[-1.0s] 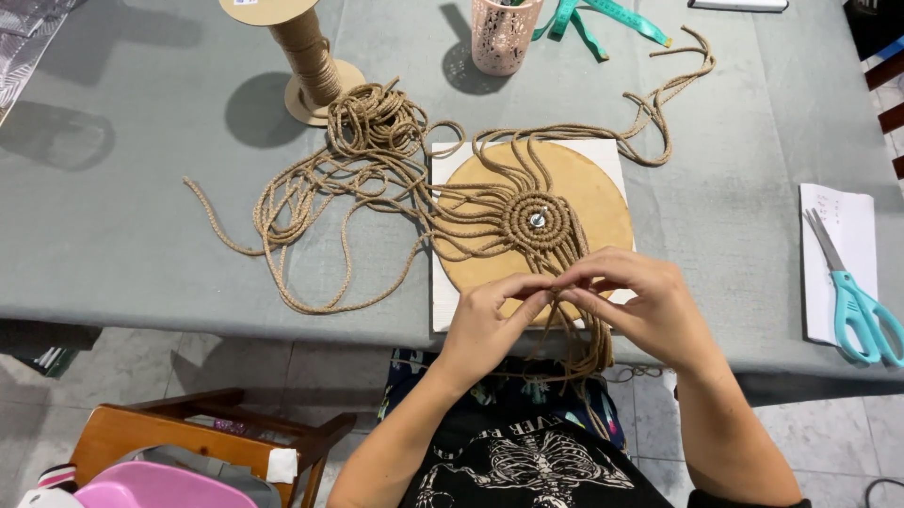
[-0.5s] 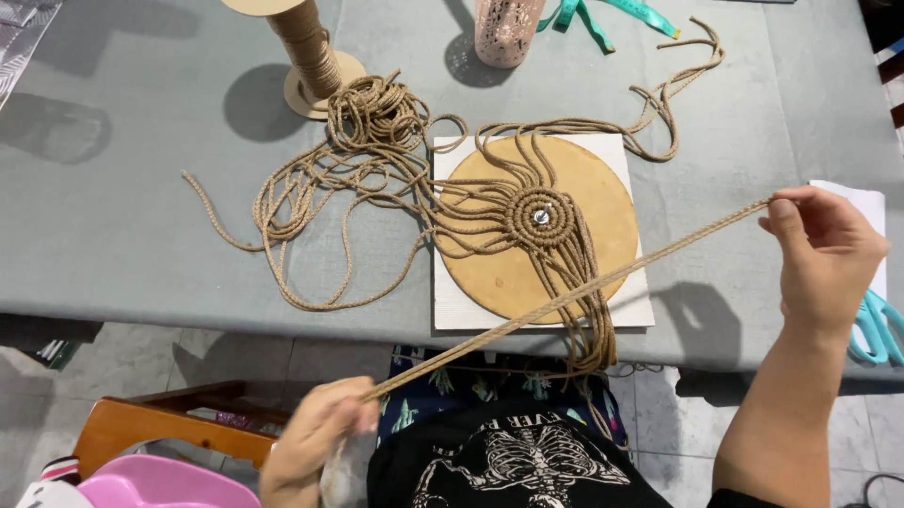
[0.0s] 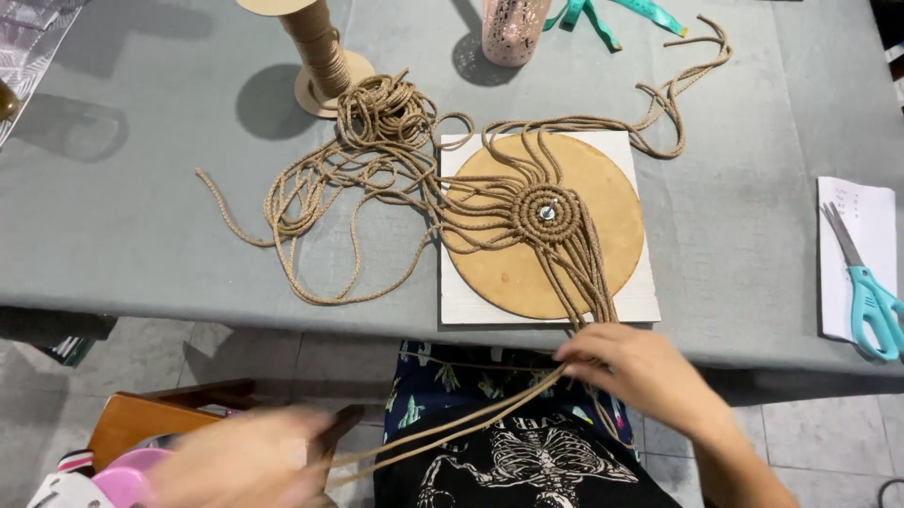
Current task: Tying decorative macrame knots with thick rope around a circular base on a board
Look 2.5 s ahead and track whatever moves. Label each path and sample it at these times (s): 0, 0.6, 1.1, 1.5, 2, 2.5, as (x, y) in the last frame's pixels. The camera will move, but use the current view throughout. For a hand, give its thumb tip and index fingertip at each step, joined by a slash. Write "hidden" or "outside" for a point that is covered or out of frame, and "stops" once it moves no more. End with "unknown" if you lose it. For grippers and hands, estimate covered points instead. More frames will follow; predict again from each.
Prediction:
folded length of tan rope: (452, 428) (549, 328) (545, 330) (553, 320) (489, 323) (506, 308)
right hand: (574, 365)/(566, 347) (565, 334)/(556, 322) (579, 336)/(570, 337) (572, 322)/(562, 315) (565, 265)/(577, 261) (549, 265)/(559, 259)

